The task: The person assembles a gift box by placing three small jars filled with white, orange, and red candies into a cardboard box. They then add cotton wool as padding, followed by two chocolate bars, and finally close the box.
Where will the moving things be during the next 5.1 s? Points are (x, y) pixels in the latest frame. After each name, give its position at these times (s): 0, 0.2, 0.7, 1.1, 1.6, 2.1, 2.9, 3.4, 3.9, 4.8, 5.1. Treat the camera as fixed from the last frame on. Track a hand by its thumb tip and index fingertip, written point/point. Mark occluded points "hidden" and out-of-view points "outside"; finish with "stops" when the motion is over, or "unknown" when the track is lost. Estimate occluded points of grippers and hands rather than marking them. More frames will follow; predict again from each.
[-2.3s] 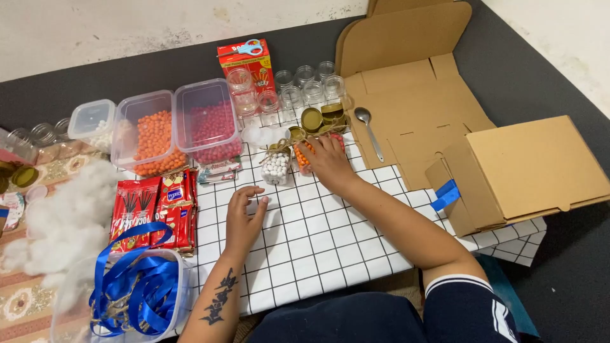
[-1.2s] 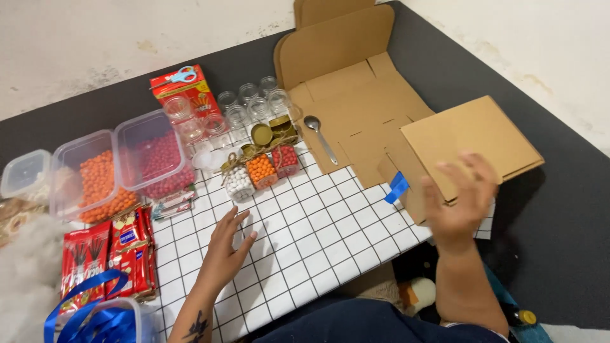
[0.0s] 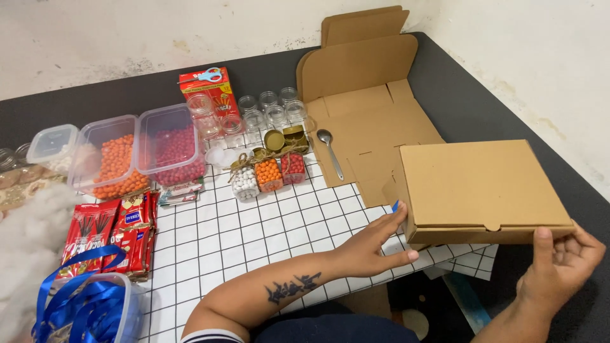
plain cardboard box with hinged lid: (484, 191) (421, 196) (252, 255) (227, 262) (219, 269) (216, 268) (218, 253) (214, 243) (223, 246) (227, 240) (224, 239)
small jar of white candies: (244, 181) (244, 181) (244, 181) (244, 181) (244, 181) (244, 181) hidden hidden hidden (231, 282) (228, 312)
left hand: (411, 256)/(403, 204) (342, 287)/(337, 223) outside/(187, 313) outside/(171, 319) outside/(157, 286) outside/(137, 298) (160, 268)/(130, 252) (147, 265)/(128, 253) (150, 265)/(127, 258) (136, 265)/(139, 247) (155, 252)/(144, 247)
right hand: (544, 230)/(572, 231) (490, 253)/(514, 249) (312, 272)/(318, 248) (280, 271)/(278, 260) (226, 312)/(224, 303) (214, 293)/(209, 287) (151, 186)/(156, 187) (246, 175)/(232, 152) (252, 190)/(242, 167) (228, 309)/(192, 269) (222, 337)/(191, 302)

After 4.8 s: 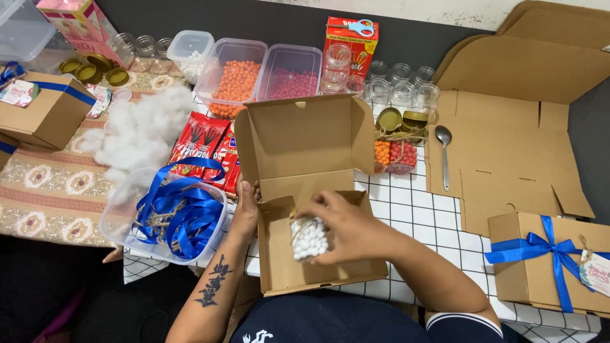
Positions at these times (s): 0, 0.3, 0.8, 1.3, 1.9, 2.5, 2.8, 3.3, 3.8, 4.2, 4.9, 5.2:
small jar of white candies: (309, 237) (291, 259) (279, 264) stops
small jar of orange candies: (381, 153) (381, 153) (381, 153) (387, 152) (408, 126) (320, 251) (319, 256) stops
small jar of red candies: (403, 154) (403, 154) (403, 154) (403, 154) (403, 154) (403, 154) (403, 154) (404, 150) (398, 153) (404, 155) (351, 249) (359, 258)
left hand: (236, 184)/(237, 169) (256, 181)/(242, 170) (245, 189)/(235, 179) (240, 188)/(230, 178) (244, 190)/(236, 179) (246, 186)/(239, 173) (249, 180)/(236, 175) (243, 190)/(236, 177) (240, 193)/(234, 182) stops
right hand: (319, 267)/(298, 215) (299, 285)/(277, 241) (318, 230)/(302, 213) (377, 176)/(382, 128) (395, 148)/(414, 107) (329, 279)/(311, 234) (324, 273)/(313, 243) (397, 171)/(401, 124) (393, 170)/(394, 135) (401, 179)/(402, 141) (366, 272)/(343, 234) (349, 262)/(343, 237)

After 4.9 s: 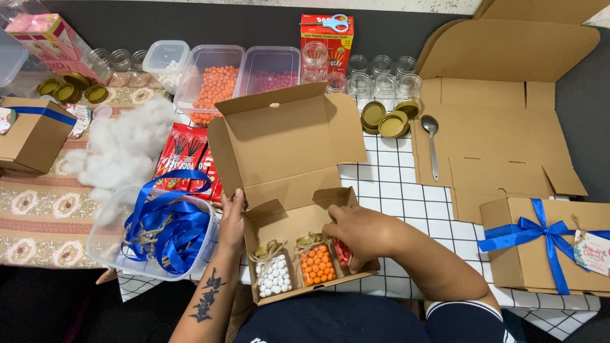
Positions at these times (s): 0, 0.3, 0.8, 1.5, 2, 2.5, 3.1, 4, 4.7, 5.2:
plain cardboard box with hinged lid: (294, 192) (294, 192) (294, 192) (331, 171) (348, 158) stops
small jar of orange candies: (315, 262) (315, 262) (312, 265) (339, 219) stops
small jar of red candies: (343, 252) (352, 259) (381, 225) stops
wad of white cotton wool: hidden hidden hidden hidden hidden hidden (128, 138) (122, 126) (324, 170) (310, 177)
left hand: (232, 201)/(225, 189) (230, 202)/(223, 191) (231, 196)/(227, 184) (277, 153)/(280, 154) (299, 132)/(300, 125) (240, 212)/(238, 184) (153, 166)/(116, 120) (124, 145)/(97, 132) (323, 188)/(316, 156) (318, 194)/(309, 170)
right hand: (358, 274)/(334, 237) (340, 266)/(334, 241) (321, 254)/(324, 235) (395, 128)/(404, 127) (413, 123)/(423, 121) (431, 112)/(451, 91) (451, 101)/(462, 87) (415, 137)/(423, 116) (340, 178)/(335, 164) (347, 198)/(337, 191)

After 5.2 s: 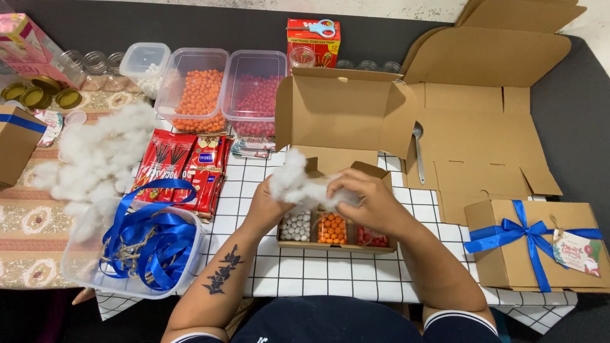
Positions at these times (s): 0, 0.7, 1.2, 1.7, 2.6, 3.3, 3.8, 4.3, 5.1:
wad of white cotton wool: (300, 185) (259, 164) (262, 164) (263, 164) (273, 170) (304, 195) (255, 174) stops
small tuft of cotton wool: (345, 197) (348, 217) (350, 225) (351, 232) (353, 234) (353, 234) hidden hidden hidden
left hand: (308, 201)/(299, 177) (276, 175)/(256, 153) (279, 175)/(261, 155) (279, 172)/(262, 153) (290, 183)/(274, 160) (302, 201)/(304, 190) (257, 166)/(250, 163) stops
right hand: (339, 206)/(329, 199) (355, 219)/(357, 222) (354, 234)/(351, 238) (348, 225)/(350, 224) (338, 231)/(324, 219) (337, 199)/(325, 195) (321, 226)/(309, 218) (317, 233)/(311, 223) (316, 234)/(324, 229)

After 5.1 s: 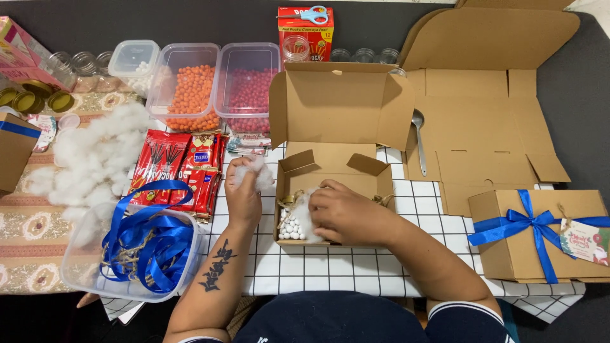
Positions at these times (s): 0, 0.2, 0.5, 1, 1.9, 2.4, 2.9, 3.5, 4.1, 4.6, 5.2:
tuft of cotton wool: (307, 219) (312, 227) (315, 212) (321, 216) (312, 214) (314, 219) (315, 224) (314, 216) (315, 205) (315, 201) (316, 224)
left hand: (256, 166)/(248, 164) (256, 167)/(249, 164) (258, 167)/(250, 165) (258, 167)/(251, 164) (261, 167)/(254, 163) (262, 165)/(254, 162) (270, 167)/(261, 166) (268, 168)/(260, 167) stops
right hand: (315, 232)/(322, 227) (318, 230)/(312, 224) (312, 240)/(314, 230) (336, 220)/(331, 214) (312, 245)/(322, 242) (317, 222)/(322, 214) (316, 226)/(324, 222) (316, 236)/(321, 237) (312, 236)/(321, 237) (311, 230)/(319, 234) (314, 217)/(315, 215)

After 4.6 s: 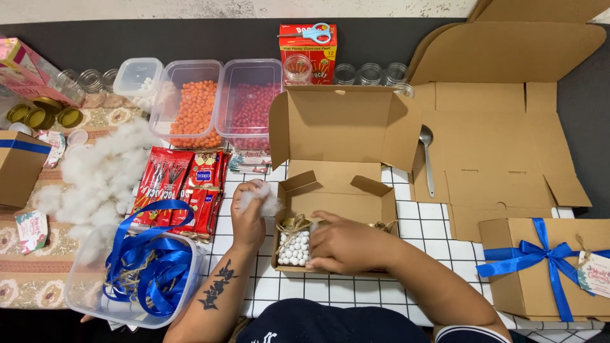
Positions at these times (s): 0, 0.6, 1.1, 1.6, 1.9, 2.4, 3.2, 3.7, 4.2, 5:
wad of white cotton wool: (260, 199) (260, 199) (261, 199) (262, 199) (262, 198) (262, 199) (261, 200) (261, 200) (261, 200) (306, 230)
tuft of cotton wool: (314, 233) (316, 255) stops
left hand: (264, 193)/(255, 193) (263, 193)/(256, 192) (264, 194)/(256, 191) (265, 193)/(256, 192) (265, 194)/(256, 192) (264, 195)/(255, 192) (264, 194)/(255, 193) (265, 195)/(255, 193) (266, 195)/(256, 195) (323, 236)/(318, 215)
right hand: (308, 266)/(318, 268) (313, 249)/(315, 244) (345, 238)/(339, 216) (349, 233)/(343, 216) (352, 227)/(343, 213) (318, 246)/(321, 234) (327, 229)/(329, 214) (317, 238)/(316, 220) (337, 216)/(335, 205) (315, 256)/(305, 207)

